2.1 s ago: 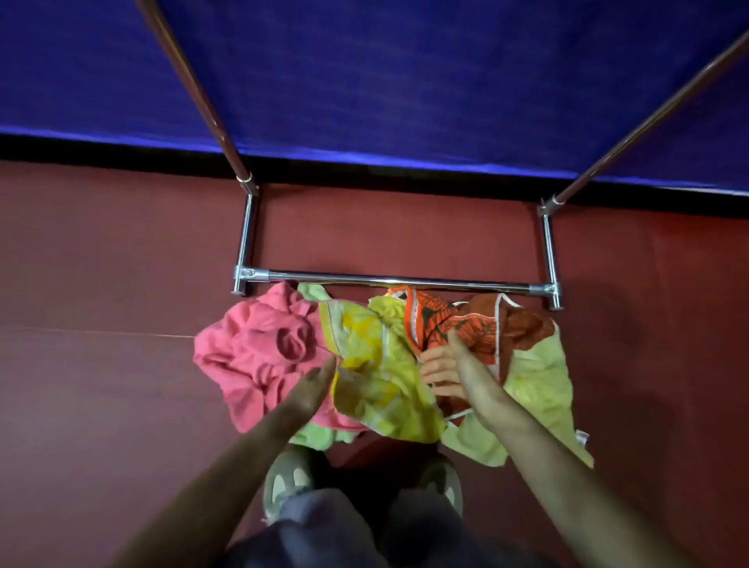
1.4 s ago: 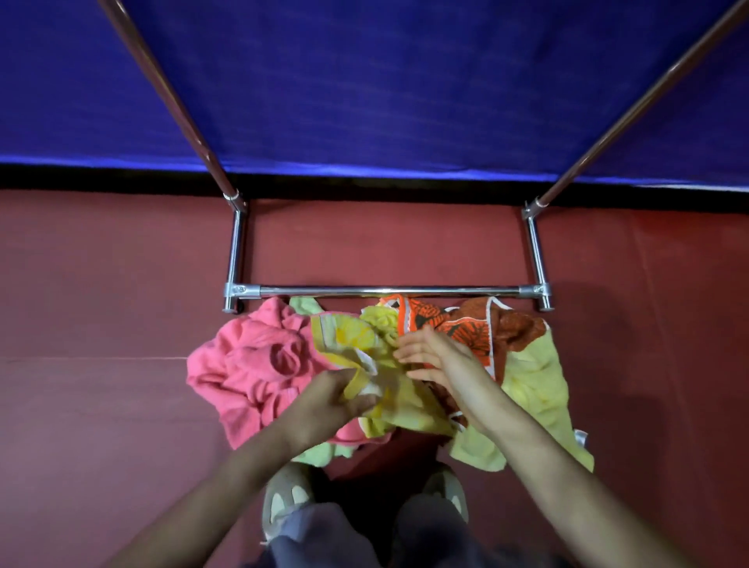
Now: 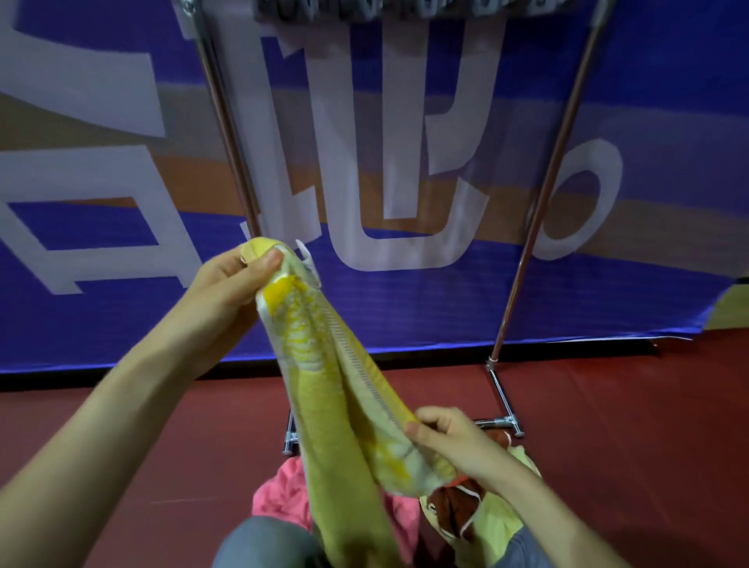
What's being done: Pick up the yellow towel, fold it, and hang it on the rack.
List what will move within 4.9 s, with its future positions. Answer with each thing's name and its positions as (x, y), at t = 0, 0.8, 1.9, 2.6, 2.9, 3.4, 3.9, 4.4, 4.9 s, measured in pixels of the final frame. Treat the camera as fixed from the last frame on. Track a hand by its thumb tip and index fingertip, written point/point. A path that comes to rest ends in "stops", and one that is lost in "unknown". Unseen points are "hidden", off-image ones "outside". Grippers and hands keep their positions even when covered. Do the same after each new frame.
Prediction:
yellow patterned towel: (339, 416) (428, 506) (405, 543) (401, 496) (443, 454) (420, 456) (404, 533) (407, 510) (419, 468)
left hand: (282, 257)/(302, 276) (429, 434)/(434, 442) (386, 431)/(379, 441) (332, 350)/(331, 369) (320, 279)/(330, 306) (348, 306)/(370, 336) (410, 372)/(437, 377) (390, 373)/(412, 370) (373, 305)/(385, 323)
right hand: (390, 425)/(408, 441) (447, 350)/(438, 364) (425, 396)/(415, 391) (489, 370)/(496, 384) (512, 257)/(510, 235) (512, 292)/(526, 305) (457, 327)/(396, 369) (440, 372)/(436, 363) (432, 310)/(432, 322)

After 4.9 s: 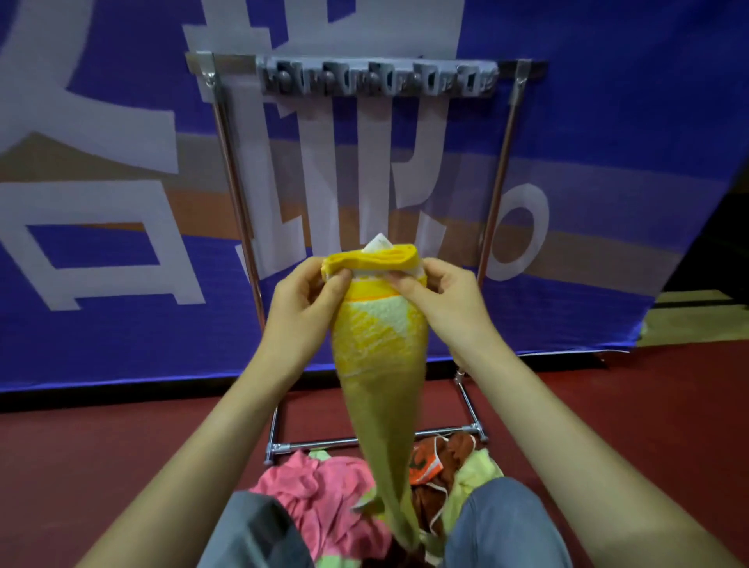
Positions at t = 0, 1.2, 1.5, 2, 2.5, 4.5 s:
yellow patterned towel: (380, 386) (338, 387) (348, 390) (391, 412) (360, 418) hidden
left hand: (349, 267)/(356, 277) (313, 230)/(291, 241) (274, 277)/(256, 276) (392, 308)/(388, 350) (360, 302)/(331, 346) unknown
right hand: (387, 273)/(387, 280) (362, 406)/(357, 405) (374, 382)/(368, 387) (380, 342)/(368, 360) (425, 389)/(410, 421) unknown

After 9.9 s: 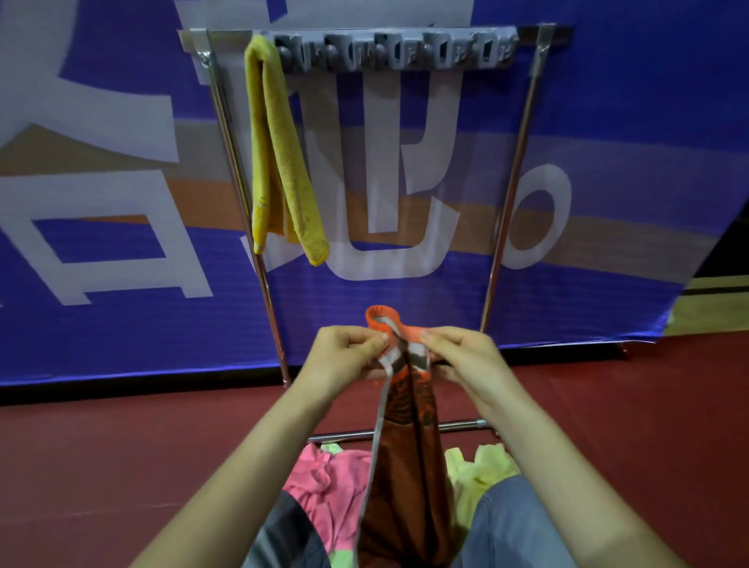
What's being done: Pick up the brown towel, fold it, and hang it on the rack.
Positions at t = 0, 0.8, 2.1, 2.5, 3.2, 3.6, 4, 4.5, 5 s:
brown towel with orange border: (406, 463) (387, 477) (411, 355) (401, 349) (390, 360) (397, 385) (380, 409) (406, 449) (389, 454)
left hand: (387, 336)/(397, 345) (378, 380)/(395, 381) (323, 200)/(328, 202) (309, 120)/(311, 119) (302, 187)/(299, 198) (308, 212)/(308, 218) (306, 257)/(318, 268) (388, 316)/(400, 313) (393, 356)/(398, 335)
right hand: (416, 331)/(408, 337) (418, 336)/(393, 374) (480, 201)/(478, 194) (469, 128)/(467, 123) (451, 198)/(447, 197) (455, 227)/(449, 226) (454, 260)/(457, 238) (412, 314)/(410, 292) (410, 313)/(385, 309)

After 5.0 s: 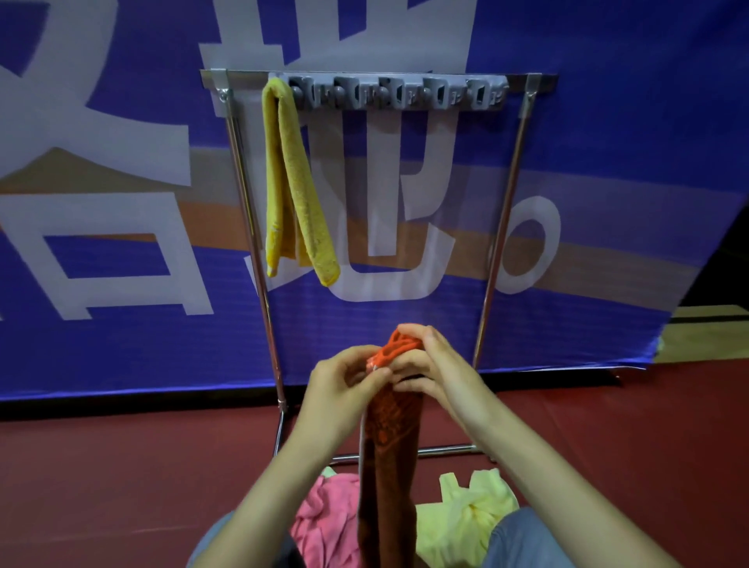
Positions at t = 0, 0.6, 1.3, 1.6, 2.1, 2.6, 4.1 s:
brown towel with orange border: (390, 463) (387, 481) (385, 489) (388, 485) (398, 486) (381, 493) (380, 465)
left hand: (393, 371)/(399, 352) (394, 386)/(402, 364) (375, 392)/(386, 382) (367, 376)/(380, 369) (400, 348)/(395, 354) (391, 356)/(391, 370) (396, 342)/(383, 372)
right hand: (410, 331)/(386, 328) (422, 332)/(409, 300) (415, 378)/(404, 354) (405, 384)/(415, 389) (392, 374)/(413, 380) (372, 389)/(397, 395) (417, 456)/(398, 459)

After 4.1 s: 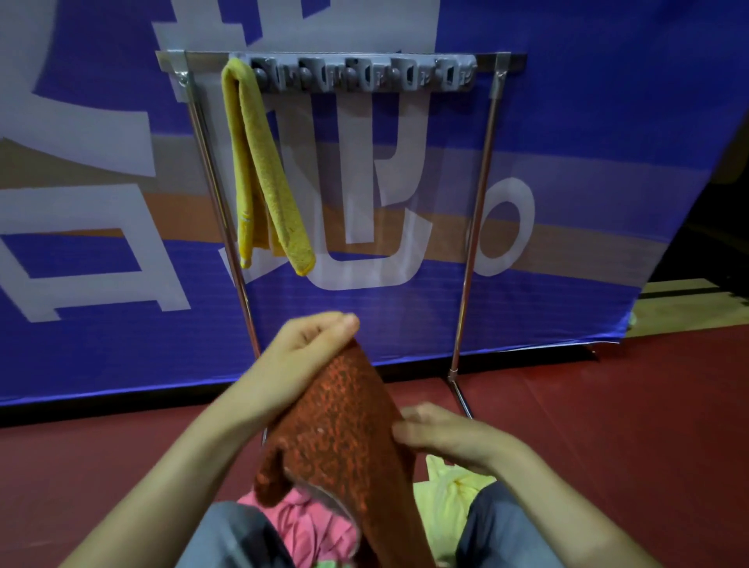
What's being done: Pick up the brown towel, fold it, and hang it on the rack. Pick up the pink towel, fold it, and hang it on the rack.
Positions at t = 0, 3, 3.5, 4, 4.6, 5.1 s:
brown towel with orange border: (345, 445) hidden (317, 197) stops

